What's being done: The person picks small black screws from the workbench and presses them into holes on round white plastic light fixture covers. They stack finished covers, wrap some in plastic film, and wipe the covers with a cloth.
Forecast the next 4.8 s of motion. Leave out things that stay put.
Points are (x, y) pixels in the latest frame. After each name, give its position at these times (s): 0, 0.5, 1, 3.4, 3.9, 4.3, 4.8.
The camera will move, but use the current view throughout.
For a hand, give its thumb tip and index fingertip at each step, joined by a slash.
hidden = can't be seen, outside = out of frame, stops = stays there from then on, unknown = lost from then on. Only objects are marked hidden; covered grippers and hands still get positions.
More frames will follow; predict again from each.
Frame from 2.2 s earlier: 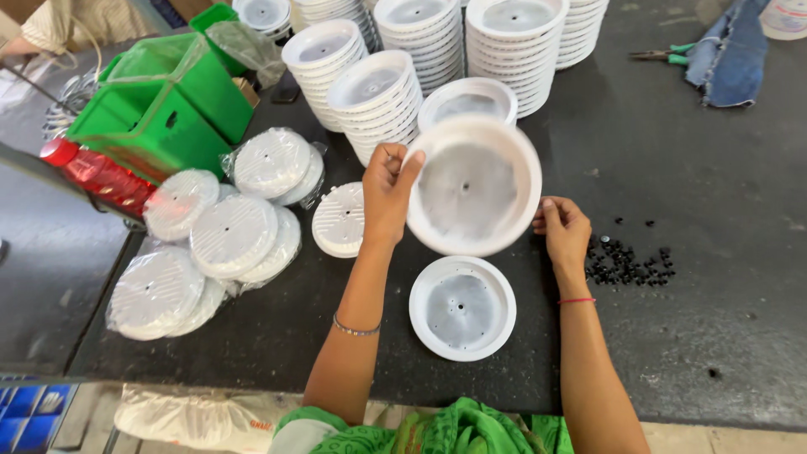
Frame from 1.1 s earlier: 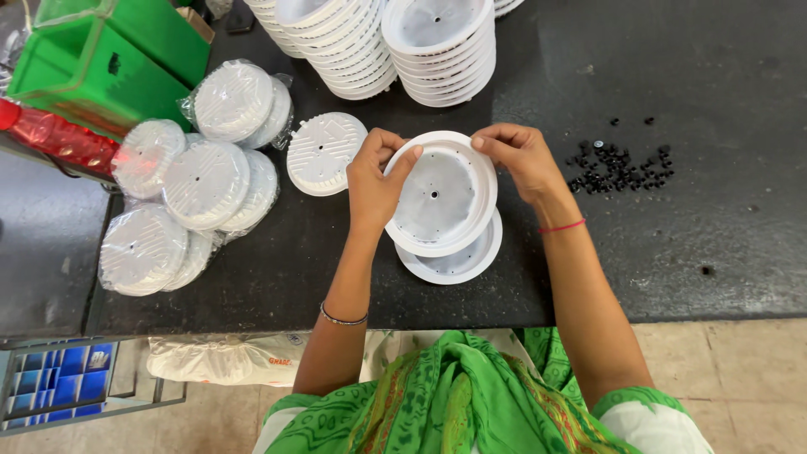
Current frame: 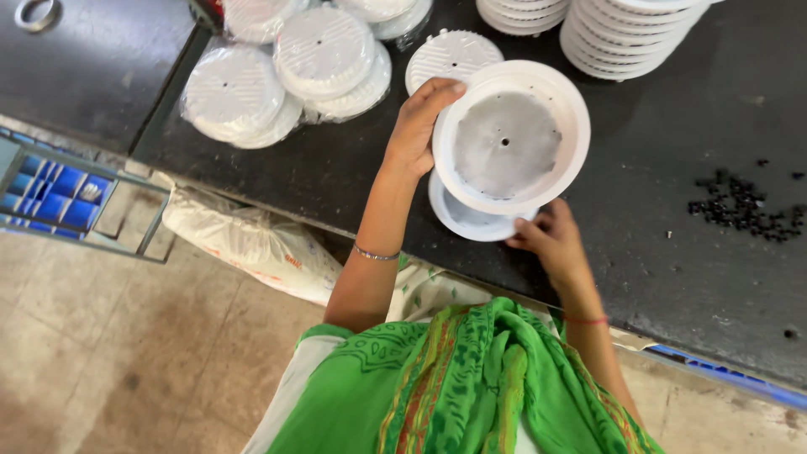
round white plastic cover: (509, 139) (526, 191) (573, 196) stops
round white plastic cover: (479, 217) (403, 151) stops
left hand: (458, 88)/(462, 88) (516, 124)/(519, 128) (600, 138)/(599, 138) (627, 111)/(620, 104) (622, 110)/(612, 108) (704, 81)/(689, 76) outside
right hand: (521, 220)/(531, 198) (531, 247)/(527, 233) (688, 276)/(679, 264) outside unknown

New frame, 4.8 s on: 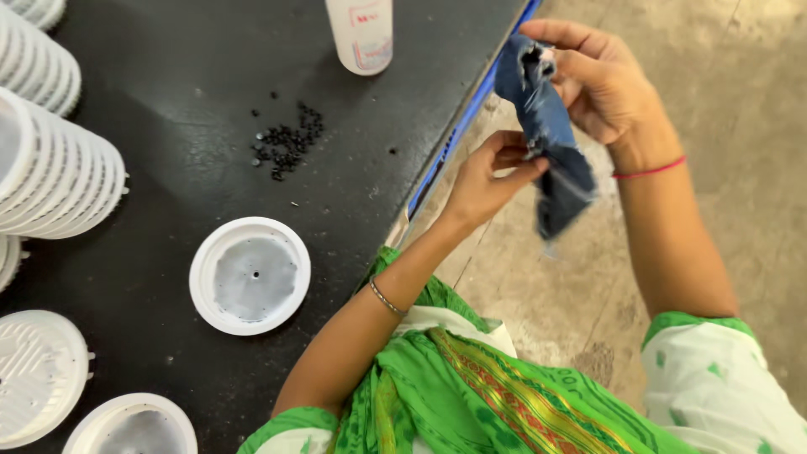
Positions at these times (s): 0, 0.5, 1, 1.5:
blue denim cloth: (545, 132) (478, 190) (500, 198) (524, 209)
left hand: (547, 165)/(536, 138) (470, 159)/(468, 165) (419, 165)/(411, 159) (509, 188)/(505, 183)
right hand: (553, 66)/(532, 37) (510, 194)/(533, 174) (577, 162)/(560, 166) (557, 157)/(546, 168)

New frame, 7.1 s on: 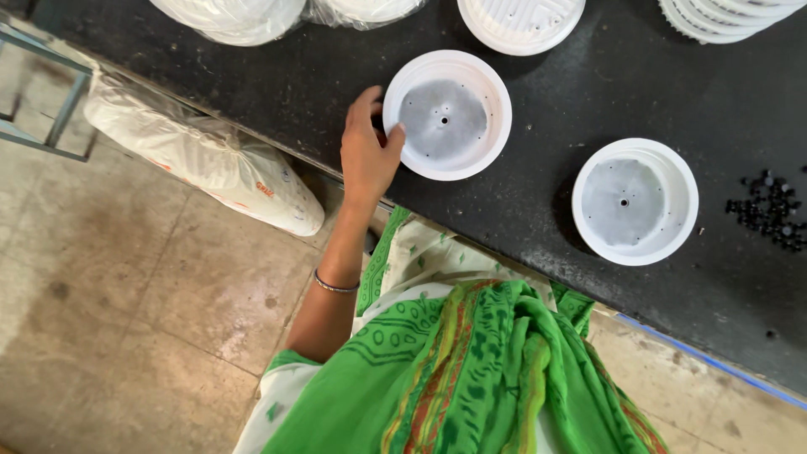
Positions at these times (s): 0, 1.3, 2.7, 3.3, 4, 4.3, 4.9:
round white plastic cover: (448, 116) (430, 118) (430, 122) (431, 123) (433, 125) stops
blue denim cloth: hidden (495, 206) (487, 196) (487, 199) (502, 183) (498, 207) (483, 227)
left hand: (399, 127)/(380, 90) (465, 159)/(426, 68) (462, 166)/(426, 65) stops
right hand: (714, 303)/(741, 297) (502, 148)/(496, 137) (505, 142)/(496, 133) (506, 147)/(498, 136) (505, 125)/(496, 119) (509, 146)/(498, 138) (498, 209)/(491, 195)

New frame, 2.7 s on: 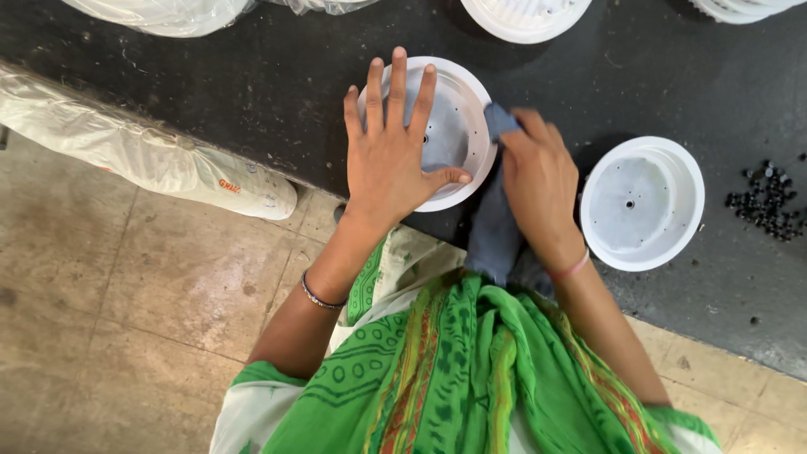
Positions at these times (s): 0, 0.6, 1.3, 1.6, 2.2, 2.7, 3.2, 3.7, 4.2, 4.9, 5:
blue denim cloth: (497, 214) (497, 218) (514, 202) (509, 228) (492, 248) (494, 243) (506, 270) (478, 221) (459, 191) (452, 194) (455, 185)
left hand: (467, 180)/(426, 68) (470, 184)/(426, 68) (472, 183)/(422, 63) (469, 181)/(424, 63) (468, 178)/(421, 66) (468, 178)/(421, 66) (364, 104)/(330, 65) (394, 170)/(366, 139) (394, 167)/(366, 135) stops
right hand: (516, 154)/(506, 143) (517, 160)/(508, 148) (517, 136)/(506, 129) (521, 160)/(508, 151) (508, 227)/(500, 213) (512, 193)/(504, 181) (522, 247)/(523, 244) (499, 151)/(496, 123) (433, 123)/(424, 101) (432, 116)/(414, 90) (443, 108)/(425, 81)

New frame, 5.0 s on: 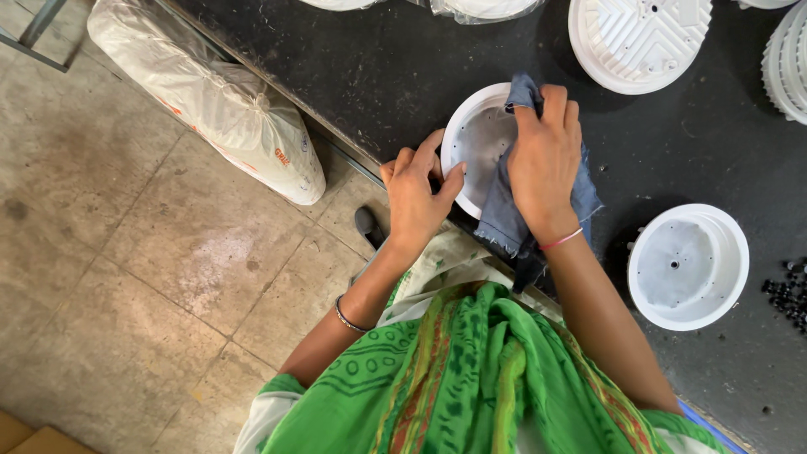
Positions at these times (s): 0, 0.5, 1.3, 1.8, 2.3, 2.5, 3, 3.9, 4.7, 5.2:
blue denim cloth: (513, 202) (542, 223) (558, 292) (530, 263) (534, 230) (540, 230) (546, 228) (540, 233) (527, 249) (528, 250)
left hand: (462, 169)/(447, 132) (431, 150)/(420, 119) (433, 146)/(418, 112) (437, 139)/(418, 110) (447, 137)/(424, 110) (449, 137)/(426, 109) (450, 139)/(426, 109) (459, 145)/(434, 113) (444, 152)/(422, 117) (439, 170)/(418, 114)
right hand: (522, 128)/(513, 99) (488, 187)/(472, 181) (490, 253)/(480, 228) (521, 263)/(505, 236) (547, 237)/(537, 210) (555, 231)/(547, 204) (567, 215)/(565, 196) (576, 202)/(576, 181) (563, 220)/(566, 189) (567, 215)/(564, 188)

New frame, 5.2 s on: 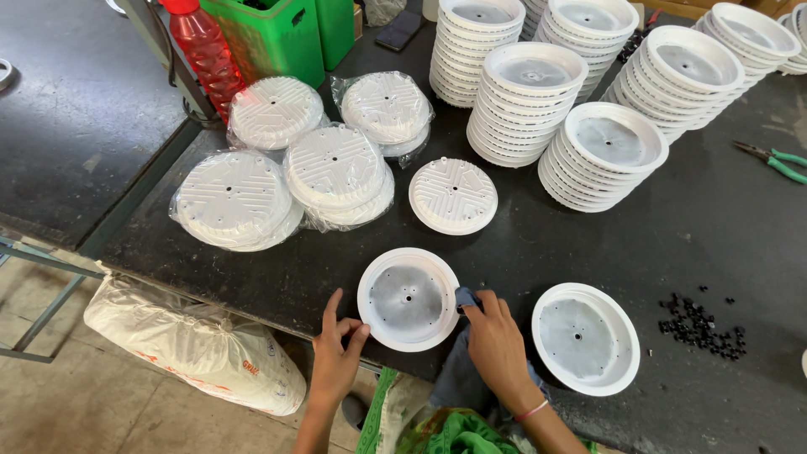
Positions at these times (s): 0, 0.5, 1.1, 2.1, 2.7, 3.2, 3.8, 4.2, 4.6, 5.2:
round white plastic cover: (409, 299) (412, 298) (412, 280) (398, 285) (397, 286) (399, 284) (403, 283) (396, 283) (397, 283) (407, 286)
blue denim cloth: (462, 366) (456, 348) (482, 290) (472, 352) (521, 374) (527, 384) (527, 371) (486, 330) (528, 376) (540, 412)
left hand: (366, 325)/(338, 290) (371, 329)/(357, 311) (385, 319)/(368, 300) (349, 333)/(327, 289) (355, 322)/(327, 284) (408, 297)/(400, 271) (416, 306)/(405, 275) (412, 303)/(404, 272) (413, 304)/(404, 271) (378, 285)/(368, 263)
right hand: (477, 324)/(464, 304) (456, 288)/(450, 276) (418, 266)/(406, 250) (392, 357)/(384, 346) (459, 344)/(443, 329) (457, 348)/(447, 333) (469, 324)/(453, 306) (450, 276)/(438, 263) (461, 330)/(447, 313) (471, 397)/(463, 385)

